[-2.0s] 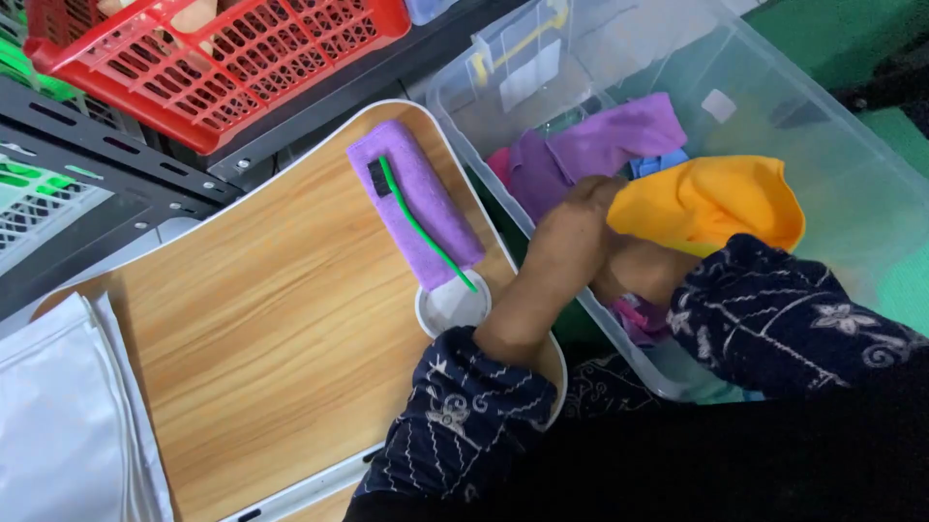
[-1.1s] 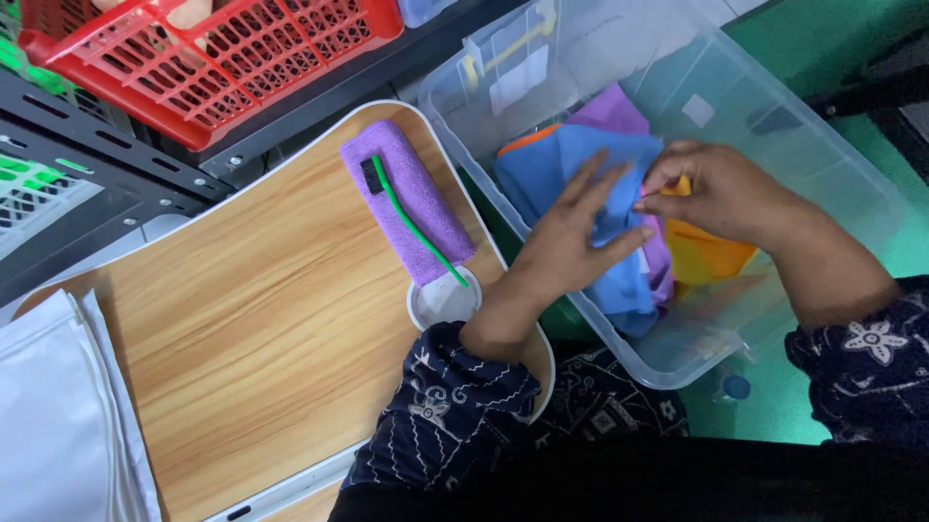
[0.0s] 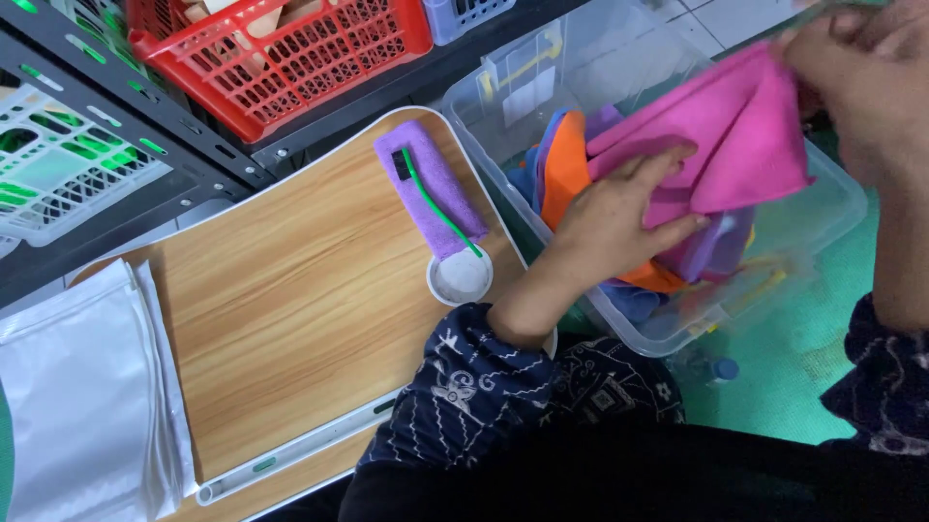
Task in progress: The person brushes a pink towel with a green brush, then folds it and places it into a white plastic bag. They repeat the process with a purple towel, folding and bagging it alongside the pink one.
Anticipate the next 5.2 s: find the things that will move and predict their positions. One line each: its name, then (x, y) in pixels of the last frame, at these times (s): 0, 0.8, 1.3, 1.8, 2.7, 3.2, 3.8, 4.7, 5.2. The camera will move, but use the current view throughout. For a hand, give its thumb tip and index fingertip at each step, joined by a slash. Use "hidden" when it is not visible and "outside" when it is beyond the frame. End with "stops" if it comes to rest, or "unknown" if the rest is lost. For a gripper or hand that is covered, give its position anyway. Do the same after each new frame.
pink towel: (718, 142) (633, 210) (216, 337) outside (258, 307) (272, 298) (292, 307) (301, 316) (301, 316)
green brush: (434, 206) (434, 206) (434, 206) (434, 206) (418, 177) (445, 137) (465, 247) (410, 329) (513, 298)
folded purple towel: (430, 188) (430, 188) (430, 188) (430, 188) (385, 192) (374, 217) stops
right hand: (786, 52)/(777, 62) (726, 185)/(794, 156) (547, 184)/(570, 158) outside (431, 198)/(447, 169) (470, 185)/(467, 174) (479, 283)/(481, 260) (462, 387)/(430, 354) (545, 364)/(521, 335)

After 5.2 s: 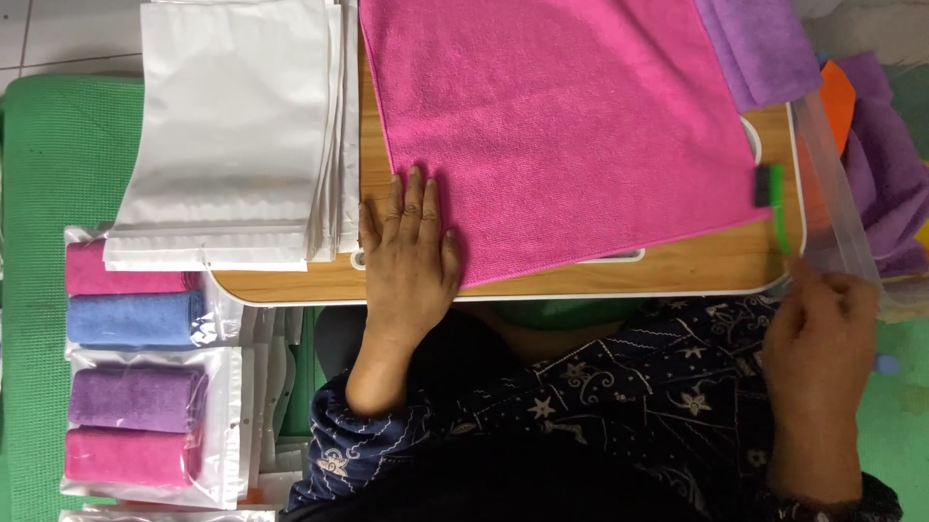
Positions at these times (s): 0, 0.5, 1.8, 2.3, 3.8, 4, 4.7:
green brush: (780, 218) (633, 215) (620, 204) (662, 176) (700, 173) (708, 164) (563, 162)
left hand: (451, 233)/(436, 174) (451, 232)/(434, 173) (451, 234)/(436, 178) (454, 237)/(438, 180) (459, 202)/(421, 150) unknown
right hand: (777, 299)/(769, 259) (664, 300)/(653, 264) (650, 284)/(635, 254) (699, 255)/(684, 224) (707, 257)/(698, 223) (723, 245)/(717, 210) (618, 216)/(615, 214)

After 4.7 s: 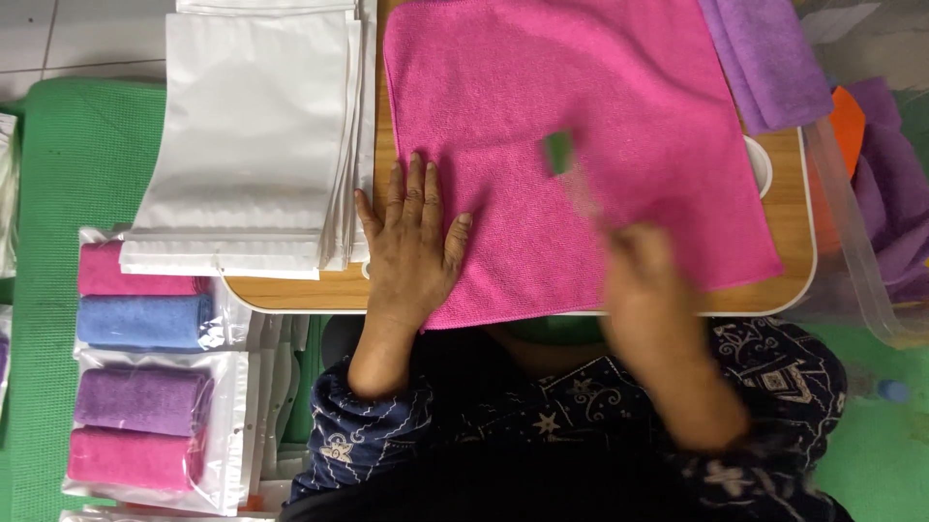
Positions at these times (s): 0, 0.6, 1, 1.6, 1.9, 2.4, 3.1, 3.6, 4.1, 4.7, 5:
green brush: (575, 181) (660, 148) (700, 166) (590, 152) (629, 117) (682, 58) (478, 95) (432, 99) (451, 48) (501, 75) (598, 20)
left hand: (470, 216)/(435, 162) (475, 218)/(441, 163) (473, 228)/(439, 168) (469, 172)/(436, 126) (469, 170)/(433, 123) stops
right hand: (628, 236)/(625, 233) (688, 241)/(682, 198) (715, 252)/(702, 204) (622, 232)/(605, 192) (656, 199)/(647, 155) (700, 150)/(680, 96) (569, 140)/(533, 99) (520, 128)/(484, 98) (515, 102)/(472, 75) (584, 125)/(542, 85) (645, 104)/(618, 56)

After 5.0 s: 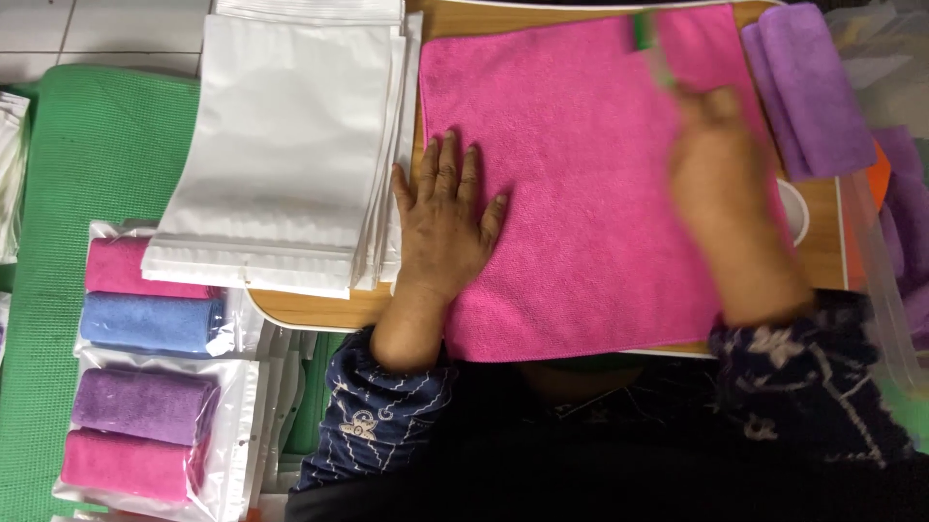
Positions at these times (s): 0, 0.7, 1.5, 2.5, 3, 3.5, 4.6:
green brush: (655, 55) (595, 206) (643, 263) (650, 309) (828, 320) (667, 298) (582, 298)
left hand: (510, 194)/(476, 140) (511, 198)/(480, 142) (508, 280)/(478, 220) (509, 280)/(481, 219) (506, 281)/(476, 218) (508, 287)/(478, 220) (513, 288)/(472, 219)
right hand: (695, 142)/(671, 92) (642, 293)/(617, 244) (686, 351)/(661, 302) (725, 392)/(714, 349) (834, 401)/(827, 361) (706, 392)/(688, 352) (664, 361)/(642, 325)

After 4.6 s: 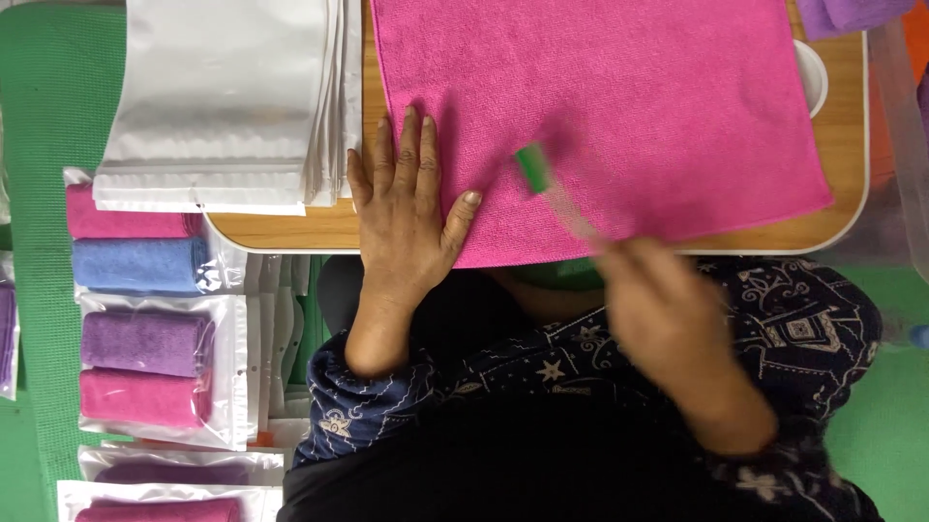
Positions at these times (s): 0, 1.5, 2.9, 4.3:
green brush: (556, 199) (521, 170) (491, 109) (718, 108)
left hand: (479, 193)/(428, 118) (479, 197)/(431, 119) (479, 199)/(411, 120) (483, 222)/(447, 143)
right hand: (647, 260)/(621, 222) (592, 238)/(564, 207) (567, 185)/(531, 144) (764, 207)/(743, 156)

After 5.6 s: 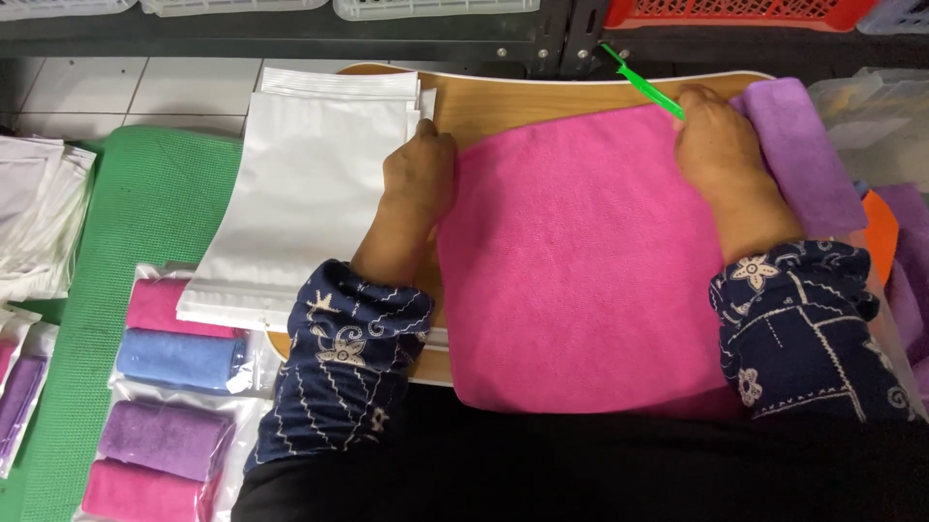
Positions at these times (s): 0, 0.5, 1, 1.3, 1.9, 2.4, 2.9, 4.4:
pink towel: (584, 261) (600, 212) (673, 111) (593, 231) (604, 260) (596, 257) stops
green brush: (647, 87) (769, 35) outside (786, 288) (614, 331) (817, 342) (726, 364) (784, 297)
left hand: (439, 171)/(443, 159) (420, 103)/(443, 70) (407, 189)/(394, 203) (458, 365)/(463, 356) (467, 359)/(458, 346) (490, 338)/(487, 286) (488, 337)/(485, 288) (490, 308)/(470, 254)
right hand: (685, 120)/(682, 112) (780, 78)/(781, 71) outside (787, 332)/(795, 349) (678, 401)/(667, 374) (823, 427)/(814, 384) (745, 470)/(727, 413) (790, 380)/(780, 336)

